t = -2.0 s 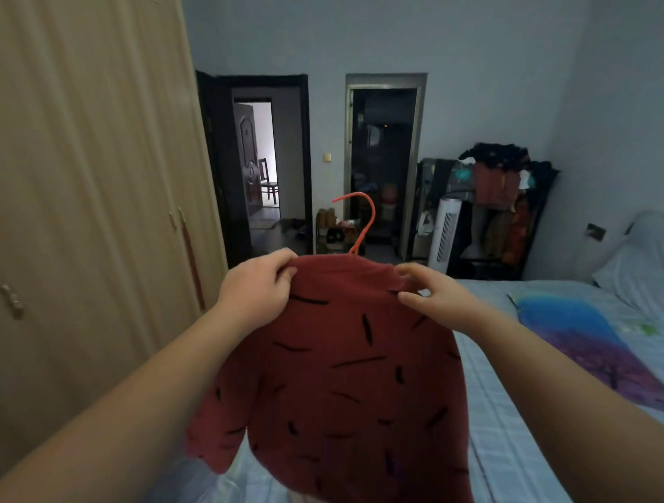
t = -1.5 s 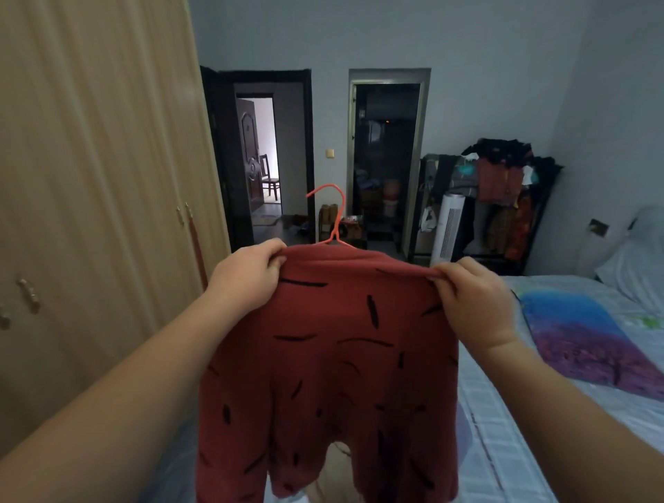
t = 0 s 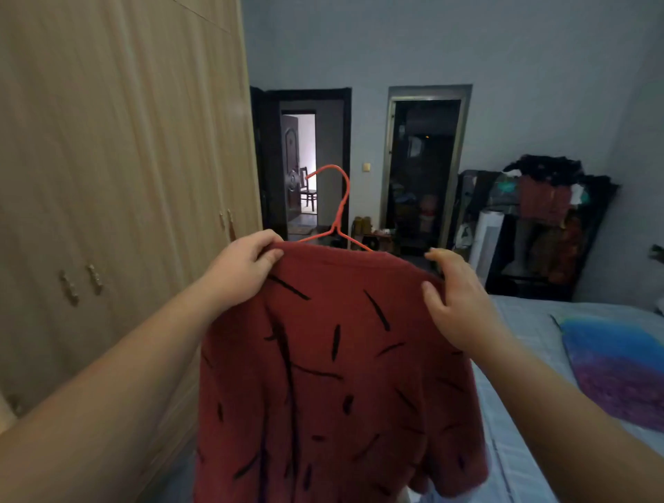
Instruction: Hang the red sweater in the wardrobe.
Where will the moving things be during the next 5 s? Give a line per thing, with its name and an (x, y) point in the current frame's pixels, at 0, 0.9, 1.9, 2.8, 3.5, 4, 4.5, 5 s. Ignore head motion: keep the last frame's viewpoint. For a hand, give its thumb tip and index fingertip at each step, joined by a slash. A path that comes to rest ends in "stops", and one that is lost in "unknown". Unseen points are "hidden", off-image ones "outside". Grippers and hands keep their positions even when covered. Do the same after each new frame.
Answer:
red sweater with black dashes: (337, 373) (344, 474) hidden hidden hidden hidden hidden hidden
orange clothes hanger: (336, 229) (275, 306) hidden hidden hidden hidden hidden hidden
left hand: (278, 253)/(284, 253) (87, 431)/(107, 392) unknown
right hand: (425, 286)/(426, 258) (321, 323)/(312, 317) outside unknown

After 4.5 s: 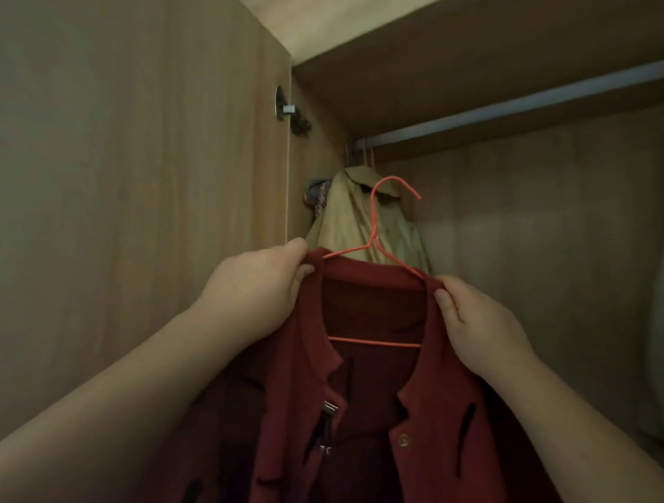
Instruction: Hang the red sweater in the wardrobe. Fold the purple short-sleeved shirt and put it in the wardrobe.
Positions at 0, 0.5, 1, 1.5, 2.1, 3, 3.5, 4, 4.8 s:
red sweater with black dashes: (358, 399) (368, 287) (355, 230) (358, 251) (361, 309) hidden hidden hidden hidden
orange clothes hanger: (373, 243) (409, 188) (389, 154) (390, 176) (392, 190) hidden hidden hidden hidden
left hand: (313, 263)/(293, 268) (360, 192)/(341, 195) (365, 151)/(349, 156) (370, 181)/(366, 176) (410, 326)/(416, 292) unknown
right hand: (437, 293)/(432, 290) (409, 252)/(427, 226) (390, 202)/(402, 183) (390, 222)/(398, 206) (438, 315)/(446, 294) unknown

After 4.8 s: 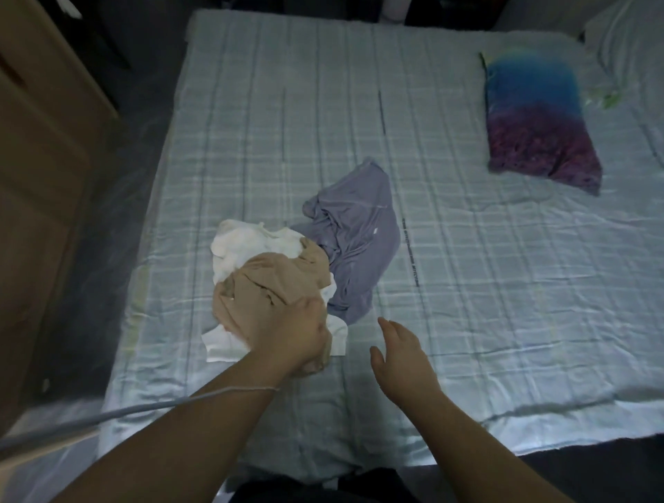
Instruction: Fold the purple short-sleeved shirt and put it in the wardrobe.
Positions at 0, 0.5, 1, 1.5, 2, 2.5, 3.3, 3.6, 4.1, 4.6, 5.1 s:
purple short-sleeved shirt: (355, 236) (353, 230) (355, 242) (371, 282) (372, 291) (379, 288) (529, 316) (607, 311) outside outside outside
left hand: (316, 328)/(313, 318) (353, 297)/(350, 285) (366, 317)/(362, 309) (376, 350)/(376, 346) (361, 326)/(347, 330) (378, 345)/(371, 348) (575, 364)/(588, 375) outside outside outside outside
right hand: (373, 345)/(384, 318) (370, 297)/(363, 281) (383, 313)/(383, 312) (398, 353)/(397, 354) (344, 276)/(341, 267) (409, 288)/(406, 289) outside outside outside outside outside

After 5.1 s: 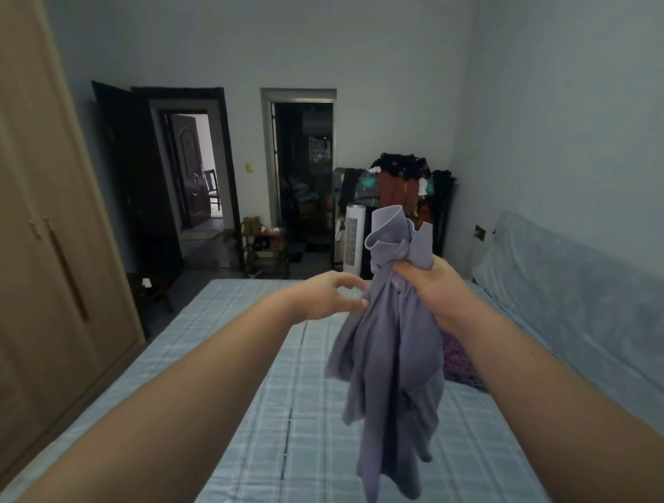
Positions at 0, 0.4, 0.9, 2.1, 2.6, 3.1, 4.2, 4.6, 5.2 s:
purple short-sleeved shirt: (392, 347) (400, 340) (404, 361) outside outside outside (364, 477) (362, 466) outside
left hand: (373, 300)/(372, 289) (334, 254)/(328, 259) (290, 249)/(298, 255) (192, 352)/(203, 353) (185, 381)/(176, 402) (239, 394)/(234, 407) (312, 402)/(310, 402) (339, 417)/(339, 401) (337, 434)/(340, 421)
right hand: (391, 258)/(387, 255) (428, 262)/(426, 255) (450, 284)/(438, 267) (475, 377)/(493, 383) (558, 414)/(542, 417) (526, 416)/(563, 448) (407, 405)/(415, 413) (392, 424)/(393, 410) (401, 434)/(398, 426)

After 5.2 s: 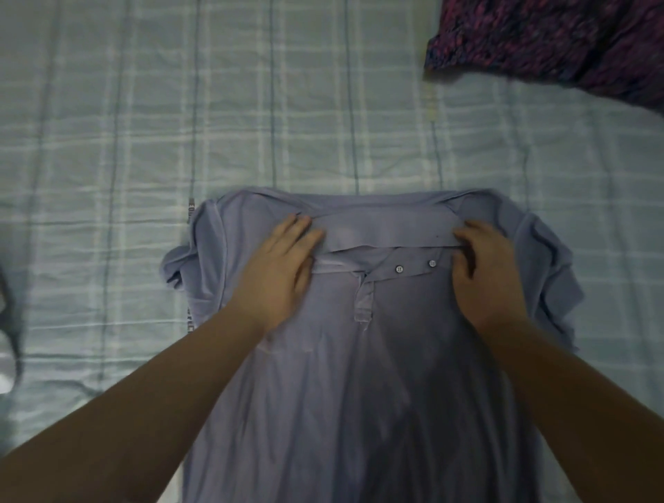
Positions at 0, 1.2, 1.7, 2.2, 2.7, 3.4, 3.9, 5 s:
purple short-sleeved shirt: (365, 353) (363, 361) (363, 361) (368, 320) (362, 335) (366, 383) (397, 487) (405, 392)
left hand: (307, 259)/(314, 228) (332, 263)/(324, 223) (304, 329)/(301, 289) outside outside outside (395, 440)/(404, 400) (586, 367)/(559, 367)
right hand: (462, 252)/(457, 232) (416, 256)/(430, 216) (443, 316)/(450, 281) outside outside outside (598, 452)/(597, 415) (606, 271)/(615, 261)

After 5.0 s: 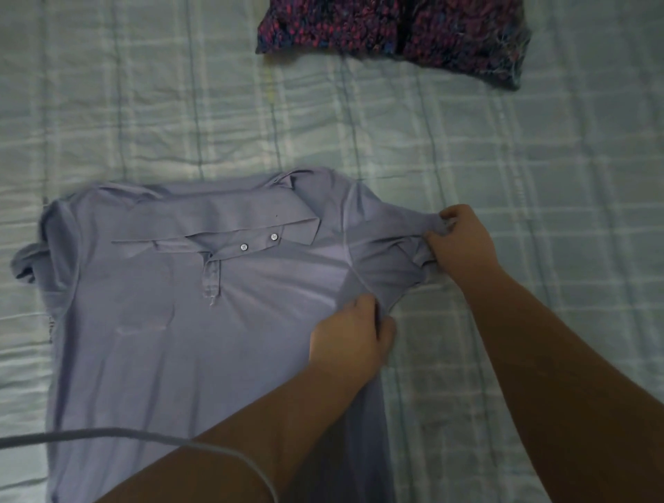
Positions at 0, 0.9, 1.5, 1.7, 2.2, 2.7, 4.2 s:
purple short-sleeved shirt: (218, 353) (229, 330) (231, 332) (226, 334) (197, 348) (197, 356) (74, 357)
left hand: (392, 315)/(370, 318) (431, 327)/(432, 313) (428, 312)/(436, 291) (425, 310)/(431, 288) (357, 331)/(337, 333) (298, 346)/(289, 347) (19, 268)/(20, 263)
right hand: (429, 229)/(440, 220) (446, 190)/(458, 203) (452, 208)/(460, 210) (448, 212)/(459, 219) (372, 199)/(361, 194) (281, 248)/(277, 241) outside

